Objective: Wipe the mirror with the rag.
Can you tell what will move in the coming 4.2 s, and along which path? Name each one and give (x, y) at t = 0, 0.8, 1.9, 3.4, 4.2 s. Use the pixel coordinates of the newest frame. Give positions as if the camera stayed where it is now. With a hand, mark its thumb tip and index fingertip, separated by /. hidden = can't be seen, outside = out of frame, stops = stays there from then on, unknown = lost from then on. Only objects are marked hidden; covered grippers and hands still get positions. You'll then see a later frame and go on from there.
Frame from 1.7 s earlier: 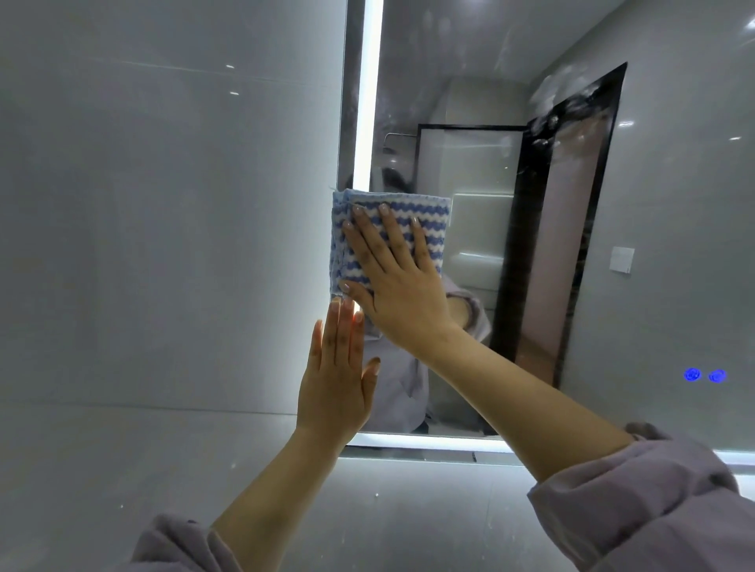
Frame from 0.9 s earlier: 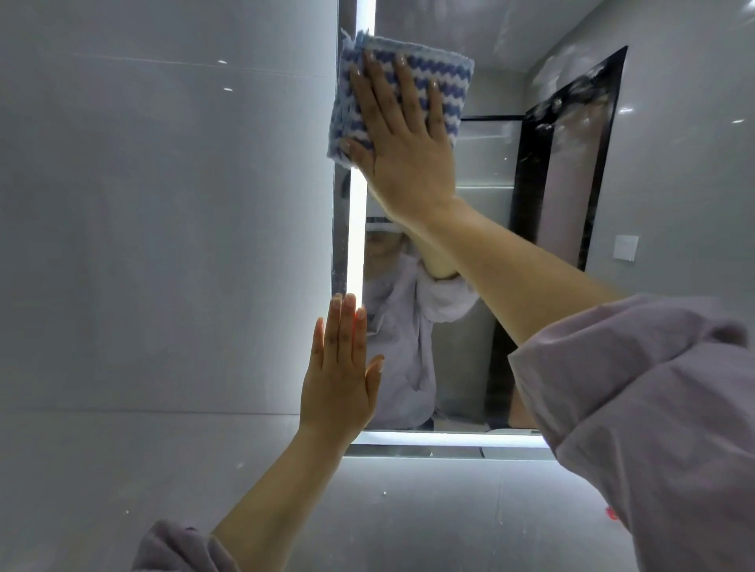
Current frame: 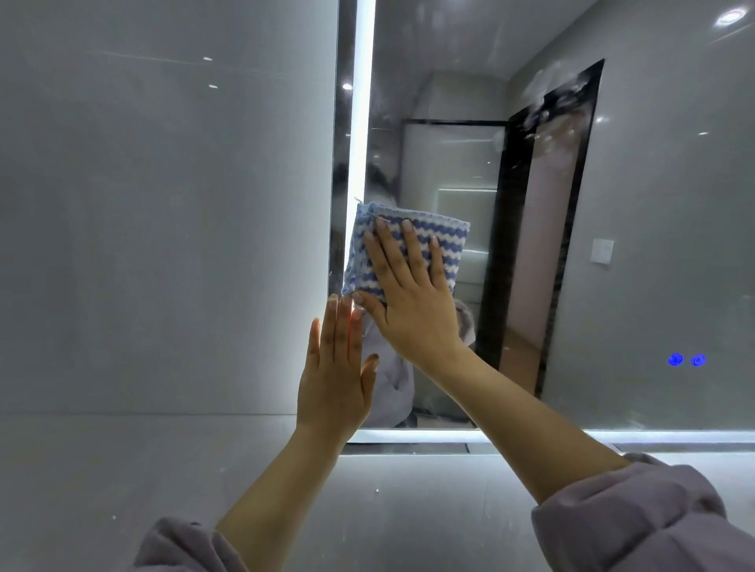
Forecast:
blue and white striped rag: (405, 256) (404, 124) (393, 111) (699, 206) (520, 231)
left hand: (382, 344)/(357, 309) (375, 349)/(353, 309) (376, 349)/(353, 309) (420, 257)/(361, 213) (414, 256)/(358, 210)
right hand: (359, 290)/(376, 234) (349, 158)/(380, 101) (348, 153)/(362, 88) (650, 226)/(679, 176) (470, 256)/(495, 200)

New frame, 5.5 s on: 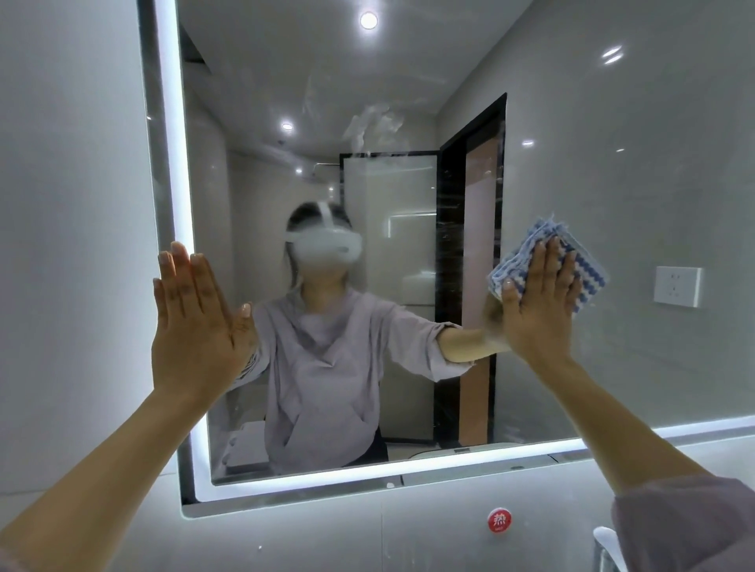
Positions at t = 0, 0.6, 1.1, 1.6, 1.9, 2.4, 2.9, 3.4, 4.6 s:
blue and white striped rag: (549, 271) (358, 271) (405, 256) (552, 224) (540, 232) (329, 214) (318, 205) (500, 188) (374, 157)
right hand: (511, 279)/(544, 246) (321, 305)/(327, 251) (377, 291)/(374, 238) (514, 241)/(541, 200) (500, 238)/(535, 204) (281, 251)/(295, 192) (287, 244)/(289, 186) (462, 211)/(483, 165) (326, 184)/(348, 127)

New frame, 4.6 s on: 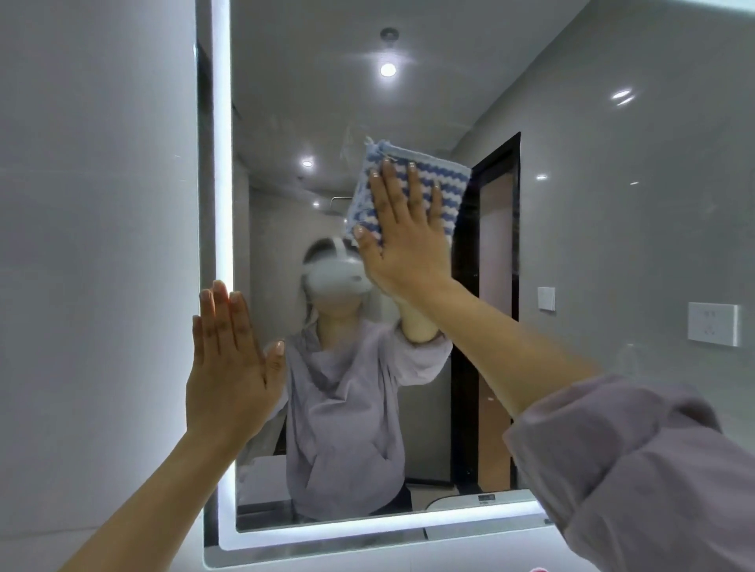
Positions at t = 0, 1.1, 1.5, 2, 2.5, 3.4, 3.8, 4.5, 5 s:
blue and white striped rag: (407, 199) (326, 154) (495, 153) (527, 174) (346, 157) (354, 147) (515, 144) (381, 127) (259, 142)
right hand: (361, 225)/(383, 171) (290, 193)/(290, 131) (454, 177)/(477, 125) (483, 179)/(522, 142) (296, 179)/(321, 120) (319, 180)/(320, 122) (474, 160)/(499, 113) (330, 142)/(359, 84) (225, 185)/(220, 121)

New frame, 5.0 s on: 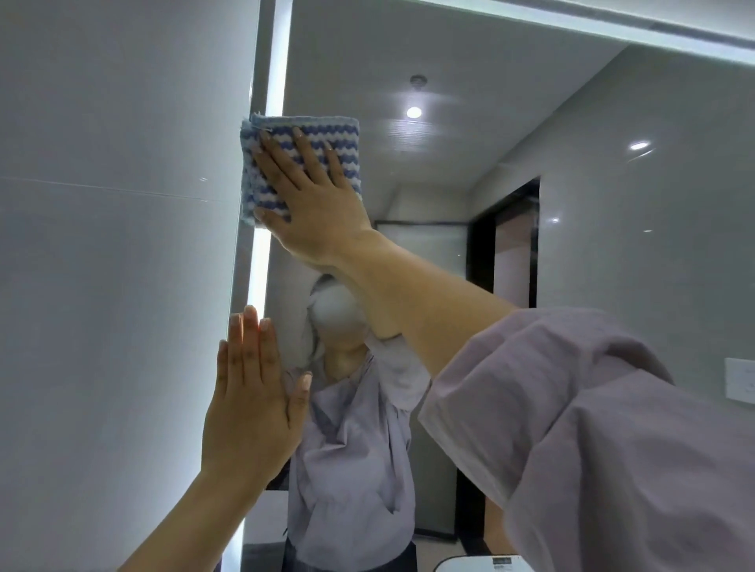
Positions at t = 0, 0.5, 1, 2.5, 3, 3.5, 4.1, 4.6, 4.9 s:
blue and white striped rag: (302, 170) (485, 166) (587, 194) (604, 268) (623, 279) (626, 282) (626, 283) (583, 267) (546, 240)
left hand: (309, 372)/(262, 321) (309, 377)/(261, 324) (310, 378)/(262, 324) (307, 380)/(262, 324) (398, 382)/(338, 313) (533, 380)/(466, 311) (560, 343)/(510, 280) (544, 350)/(502, 288) (550, 350)/(503, 288)
right hand: (264, 209)/(267, 148) (441, 188)/(458, 137) (546, 202)/(578, 165) (561, 289)/(583, 244) (583, 305)/(594, 256) (579, 311)/(598, 257) (581, 309)/(591, 258) (541, 295)/(550, 243) (511, 267)/(515, 216)

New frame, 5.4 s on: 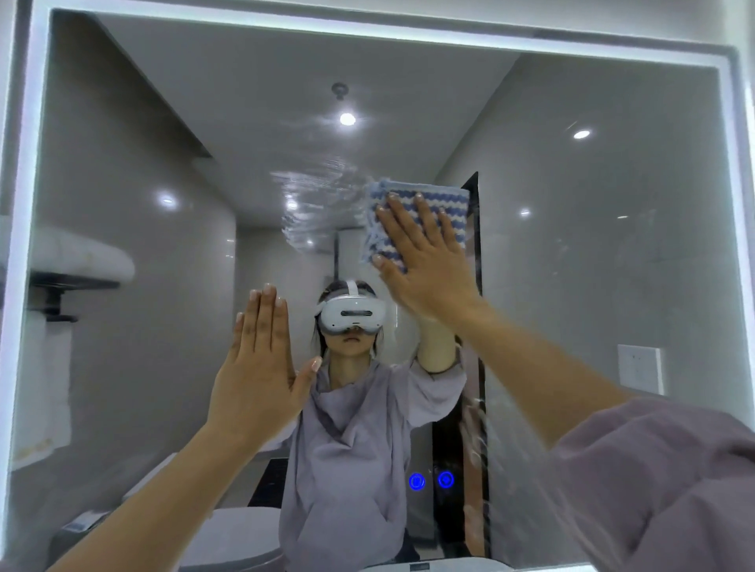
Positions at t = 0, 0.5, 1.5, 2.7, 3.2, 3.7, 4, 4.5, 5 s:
blue and white striped rag: (418, 228) (516, 221) (278, 199) (481, 191) (342, 198) (211, 213) (266, 201) (429, 181) (443, 195)
right hand: (379, 255)/(388, 204) (477, 233)/(499, 192) (240, 230)/(243, 176) (442, 198)/(483, 159) (302, 216)/(314, 161) (185, 242)/(170, 189) (243, 232)/(234, 181) (398, 200)/(405, 153) (410, 208)/(430, 166)

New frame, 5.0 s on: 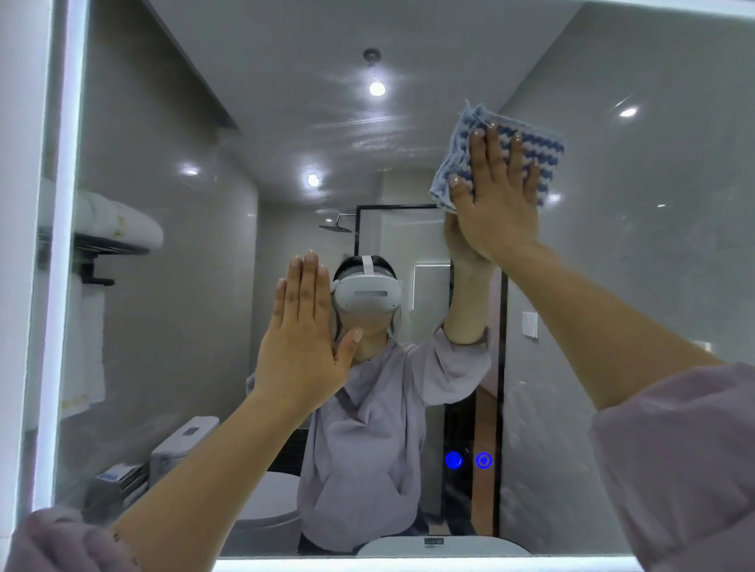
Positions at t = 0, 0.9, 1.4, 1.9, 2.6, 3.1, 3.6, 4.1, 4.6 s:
blue and white striped rag: (498, 163) (384, 225) (535, 236) (586, 255) (430, 336) (512, 286) (604, 268) (454, 250) (412, 240)
right hand: (461, 176)/(486, 130) (352, 258)/(357, 206) (500, 257)/(516, 209) (544, 263)/(576, 226) (399, 369)/(401, 314) (482, 311)/(490, 261) (563, 271)/(601, 235) (407, 269)/(442, 220) (376, 269)/(393, 213)

